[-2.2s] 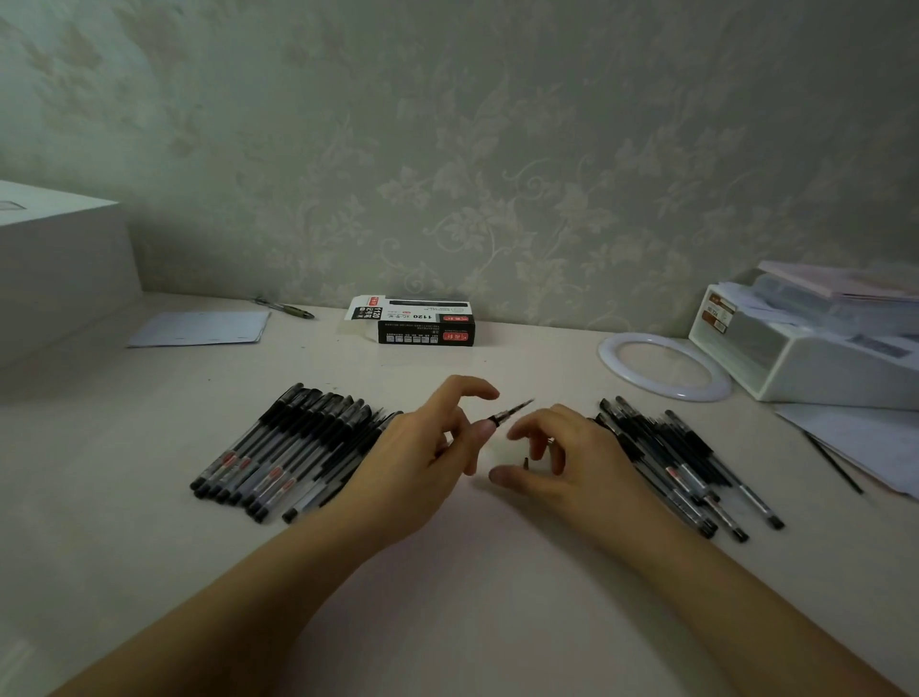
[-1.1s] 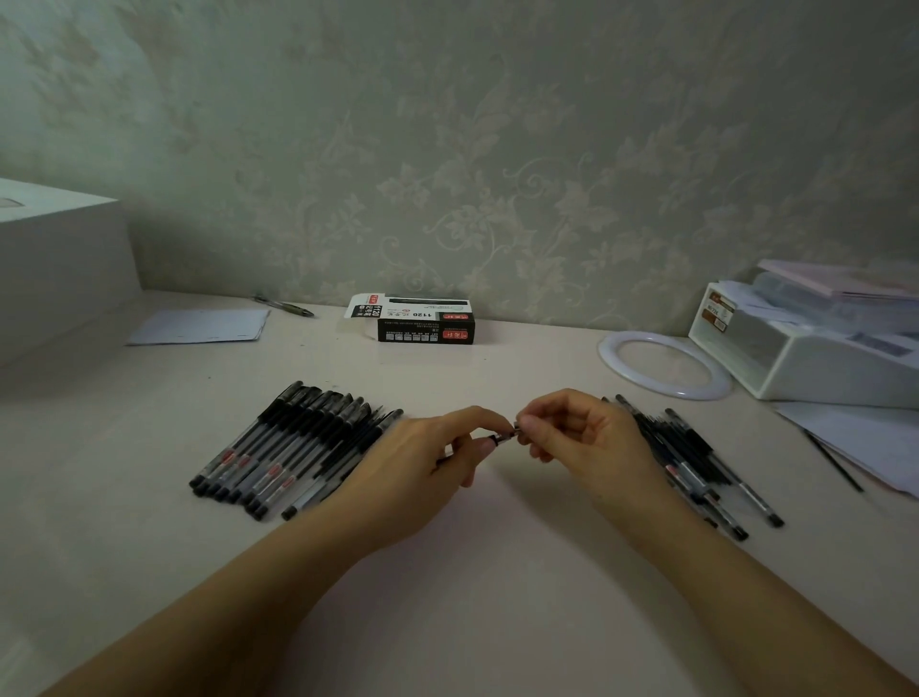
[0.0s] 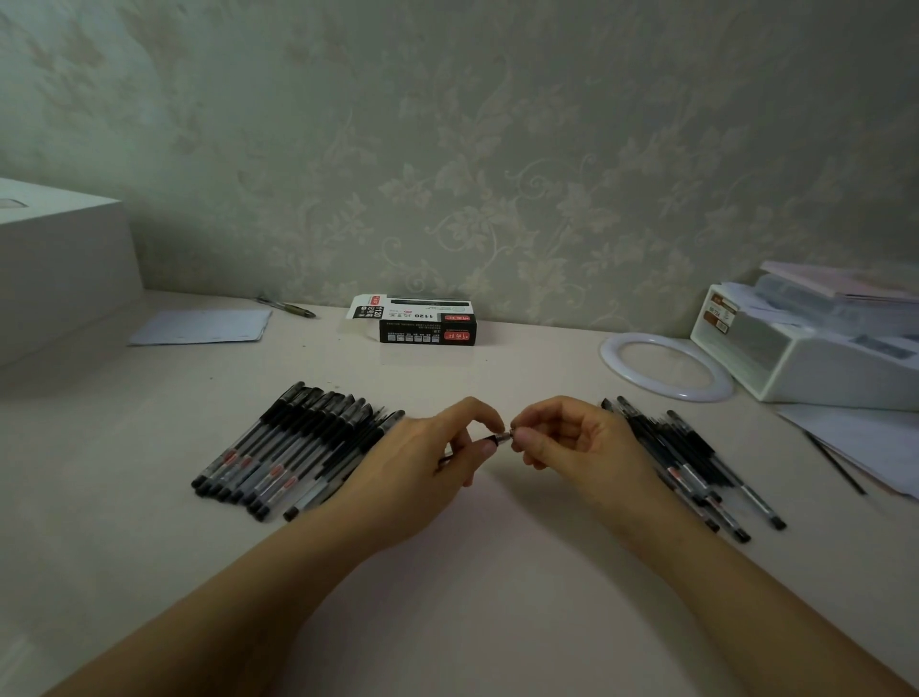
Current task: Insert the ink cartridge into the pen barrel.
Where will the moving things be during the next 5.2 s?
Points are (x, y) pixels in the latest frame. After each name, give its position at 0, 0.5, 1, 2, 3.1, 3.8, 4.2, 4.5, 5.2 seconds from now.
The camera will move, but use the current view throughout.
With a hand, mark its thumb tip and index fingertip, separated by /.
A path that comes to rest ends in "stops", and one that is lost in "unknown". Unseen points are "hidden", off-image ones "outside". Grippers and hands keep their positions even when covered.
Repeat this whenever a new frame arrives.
clear pen barrel with black grip: (474, 447) (475, 457) (472, 453) (473, 452) (470, 448) (454, 445) (454, 447) (451, 448) (464, 458)
small metal pen tip cone: (511, 434) (511, 448) (505, 451) (506, 447) (505, 447) (495, 434) (493, 438) (488, 441) hidden
clear pen cap with black clip: hidden hidden hidden hidden hidden hidden (528, 443) (511, 451) (500, 460)
left hand: (495, 443)/(506, 434) (503, 456)/(511, 452) (496, 451)/(505, 456) (502, 461)/(495, 458) (504, 455)/(497, 456) (486, 444)/(477, 445) (484, 447)/(475, 449) (481, 449)/(472, 451) (494, 460)/(489, 465)
right hand: (514, 439)/(513, 429) (506, 437)/(511, 450) (506, 452)/(504, 450) (503, 438)/(512, 465) (507, 438)/(523, 476) (516, 454)/(502, 423) (546, 439)/(528, 421) (527, 440)/(506, 442) (504, 457)/(498, 450)

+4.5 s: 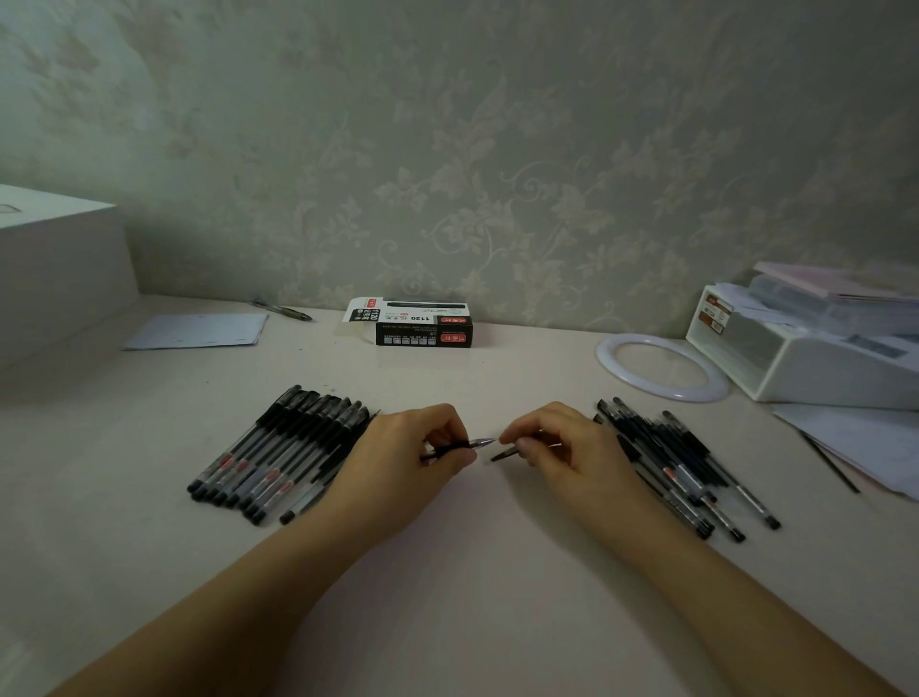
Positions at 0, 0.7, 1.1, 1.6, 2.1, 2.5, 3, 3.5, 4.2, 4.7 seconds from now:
clear pen barrel with black grip: (447, 450) (460, 461) (463, 462) (445, 416) (330, 413) hidden hidden hidden hidden hidden
clear pen cap with black clip: (507, 453) (496, 462) (495, 464) (482, 406) (344, 403) hidden hidden hidden hidden hidden
clear pen barrel with black grip: (658, 486) (658, 486) (658, 486) (658, 486) (620, 434) (608, 440) (583, 441) (522, 439) (458, 450) (448, 448)
clear pen cap with black clip: hidden hidden hidden hidden (592, 424) (586, 427) (574, 366) (574, 387) (505, 434) (502, 416)
left hand: (477, 451)/(468, 453) (490, 462)/(484, 467) (495, 467)/(487, 472) (458, 417)/(456, 415) (325, 409)/(321, 403) (352, 403)/(337, 386) (480, 433)/(471, 442) (503, 447)/(493, 449) (501, 448)/(493, 457) (502, 437)/(431, 468)
right hand: (523, 441)/(502, 444) (500, 459)/(494, 452) (499, 466)/(496, 457) (517, 424)/(513, 408) (597, 427)/(620, 429) (593, 435)/(613, 440) (577, 375)/(575, 410) (551, 392)/(551, 419) (502, 438)/(494, 442) (522, 417)/(513, 418)

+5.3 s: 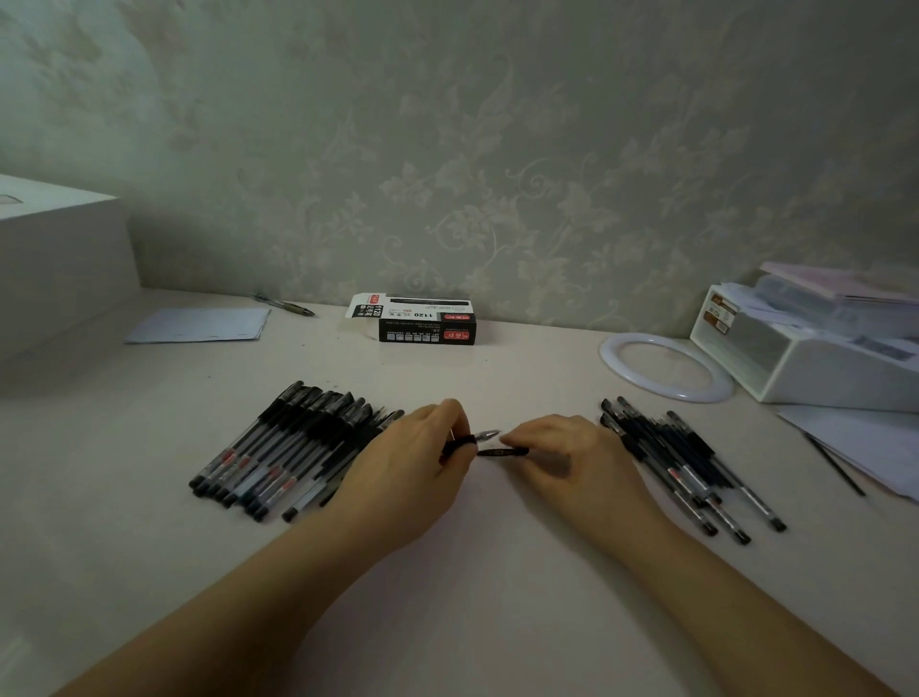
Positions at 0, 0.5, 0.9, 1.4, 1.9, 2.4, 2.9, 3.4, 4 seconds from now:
clear pen barrel with black grip: (454, 447) (472, 453) (477, 455) (468, 452) (469, 452) (475, 449) (479, 432) (460, 436) (399, 421)
small metal pen tip cone: (488, 434) (502, 450) (508, 445) (507, 447) (509, 445) (534, 438) (528, 466) stops
thin black ink cartridge: hidden hidden hidden hidden hidden hidden (508, 419) (544, 401) (592, 442)
left hand: (473, 436)/(463, 439) (497, 452)/(494, 454) (518, 474)/(495, 447) (500, 452)/(493, 459) (497, 448)/(492, 461) (482, 439)/(514, 434) (483, 428)/(519, 410) (484, 427)/(499, 399) (414, 424)/(402, 405)
right hand: (517, 458)/(497, 440) (500, 444)/(493, 455) (505, 447)/(501, 442) (511, 429)/(505, 436) (511, 431)/(504, 436) (534, 439)/(536, 442) (520, 418)/(519, 420) (594, 376)/(579, 383) (581, 431)/(581, 430)

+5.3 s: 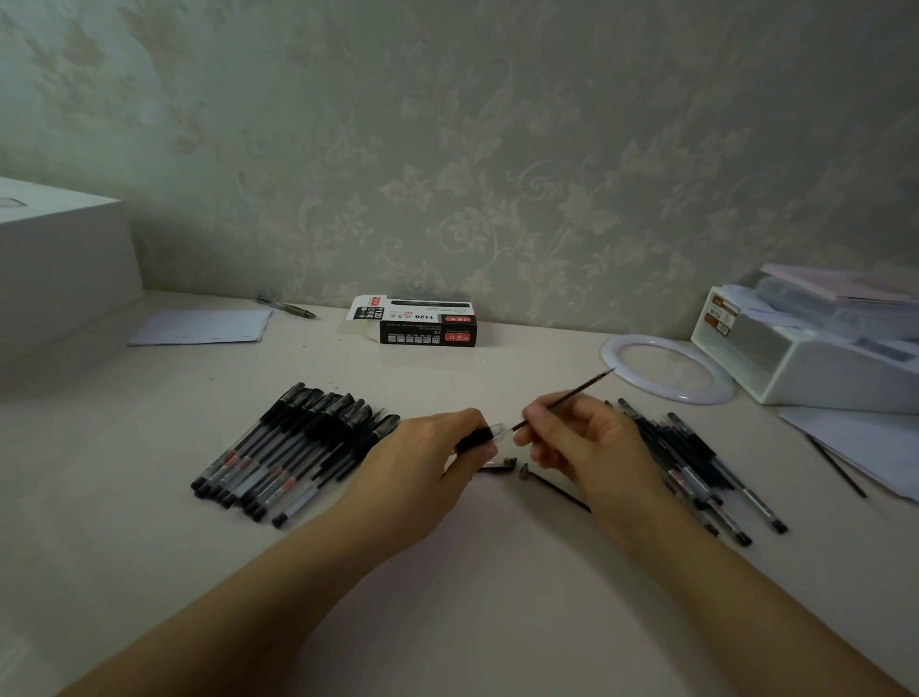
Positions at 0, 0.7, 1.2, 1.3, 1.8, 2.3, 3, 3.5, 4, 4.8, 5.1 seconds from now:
clear pen barrel with black grip: (471, 440) (473, 442) (471, 435) (472, 434) (472, 438) (463, 443) (466, 446) (545, 569) (478, 478) (479, 445) (471, 455)
small metal pen tip cone: (524, 471) (524, 471) (524, 471) (524, 471) (524, 471) (526, 463) (549, 444) (552, 443) (556, 428) (521, 432) (507, 442)
thin black ink cartridge: (560, 401) (567, 402) (538, 400) (539, 401) (521, 418) (502, 420) (503, 431) (583, 581) (506, 476) hidden hidden
thin black ink cartridge: hidden hidden hidden (388, 558) (388, 558) (388, 558) (388, 558) (548, 649) (501, 489) (415, 461) (382, 450)
left hand: (494, 442)/(483, 455) (498, 436)/(514, 431) (499, 428)/(507, 421) (497, 427)/(508, 419) (496, 431)/(515, 424) (490, 429)/(509, 412) (495, 436)/(509, 430) (576, 675)/(547, 582) (501, 489)/(479, 483) (500, 441)/(502, 441) (504, 450)/(506, 453)
right hand: (529, 410)/(523, 416) (541, 404)/(526, 414) (593, 364)/(549, 392) (592, 368)/(544, 401) (528, 406)/(514, 419) (508, 469)/(506, 459) (543, 446)/(536, 443) (544, 443)/(534, 437) (550, 435)/(538, 423) (518, 434)/(517, 422) (505, 453)/(502, 440)

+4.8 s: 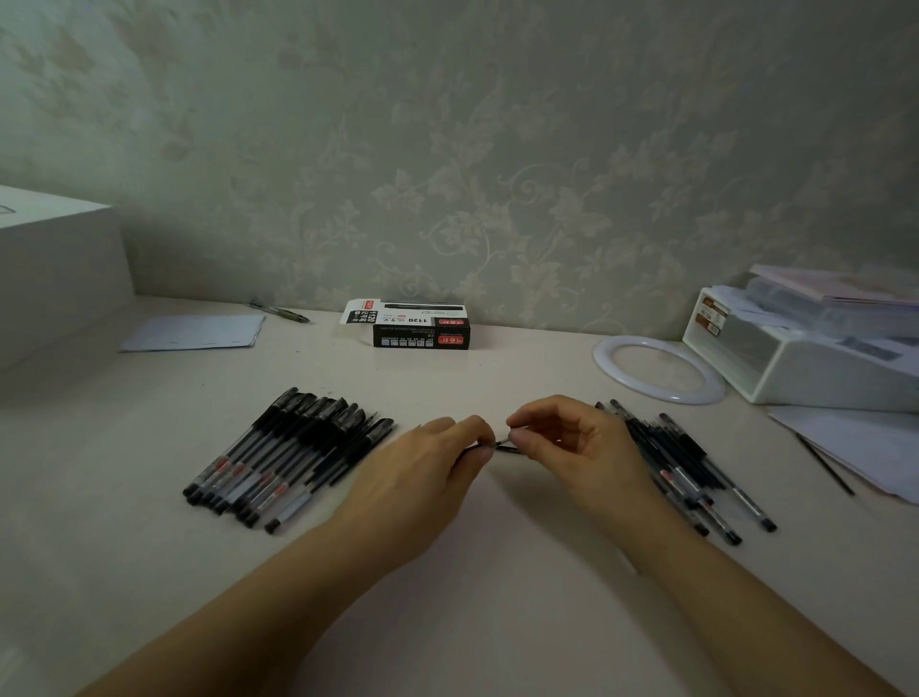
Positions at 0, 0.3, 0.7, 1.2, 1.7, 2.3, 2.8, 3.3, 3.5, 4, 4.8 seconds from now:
clear pen barrel with black grip: (471, 448) (463, 458) (482, 455) (471, 461) (472, 461) (449, 446) (446, 445) (446, 449) (461, 456) (466, 455) (467, 450)
clear pen cap with black clip: (508, 448) hidden hidden hidden hidden (517, 453) (514, 439) (515, 430) (506, 446) (507, 451) (507, 441)
small metal pen tip cone: (510, 435) (497, 446) (493, 450) (496, 451) (499, 452) (486, 437) (480, 441) (482, 443) hidden hidden hidden
thin black ink cartridge: (424, 470) (384, 458) stops
left hand: (491, 444)/(494, 444) (496, 453)/(499, 456) (491, 460)/(495, 477) (497, 465)/(496, 467) (498, 467)/(493, 469) (473, 438)/(472, 442) (469, 439)/(471, 440) (471, 441)/(473, 442) (487, 457)/(487, 450) (487, 457)/(488, 459) (492, 450)/(489, 450)
right hand: (511, 436)/(509, 424) (497, 456)/(494, 442) (495, 449)/(503, 484) (493, 452)/(495, 465) (501, 449)/(502, 471) (520, 449)/(512, 445) (520, 441)/(511, 439) (524, 437)/(513, 434) (498, 455)/(487, 452) (497, 459)/(489, 455) (499, 451)/(488, 440)

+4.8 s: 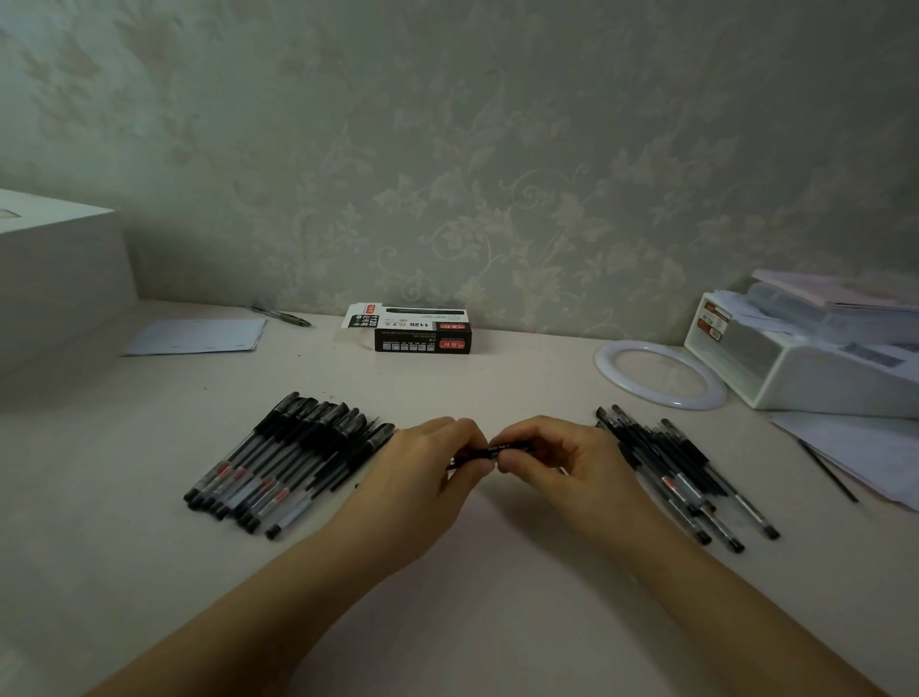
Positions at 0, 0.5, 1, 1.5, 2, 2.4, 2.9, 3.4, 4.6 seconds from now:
clear pen barrel with black grip: (468, 456) (361, 401) (326, 417) hidden hidden hidden hidden hidden hidden
clear pen cap with black clip: (508, 447) (383, 382) (345, 410) hidden hidden hidden hidden hidden hidden
clear pen barrel with black grip: (659, 487) (646, 476) (635, 466) (625, 457) (553, 432) (491, 447) (480, 453) (438, 418) (471, 455)
clear pen cap with black clip: hidden hidden (605, 432) (601, 436) (583, 360) (531, 429) (522, 438) (496, 473) (509, 481)
left hand: (493, 456)/(490, 456) (367, 393)/(367, 389) (330, 418)/(326, 399) (421, 424)/(414, 417) (469, 439)/(463, 445) (493, 454)/(492, 455) (503, 456)/(472, 471) (458, 417)/(439, 431) (507, 465)/(473, 450)
right hand: (500, 456)/(490, 446) (549, 428)/(543, 416) (628, 432)/(642, 432) (615, 440)/(633, 448) (564, 386)/(559, 387) (511, 424)/(506, 445) (499, 434)/(501, 463) (500, 469)/(497, 469) (502, 442)/(494, 450)

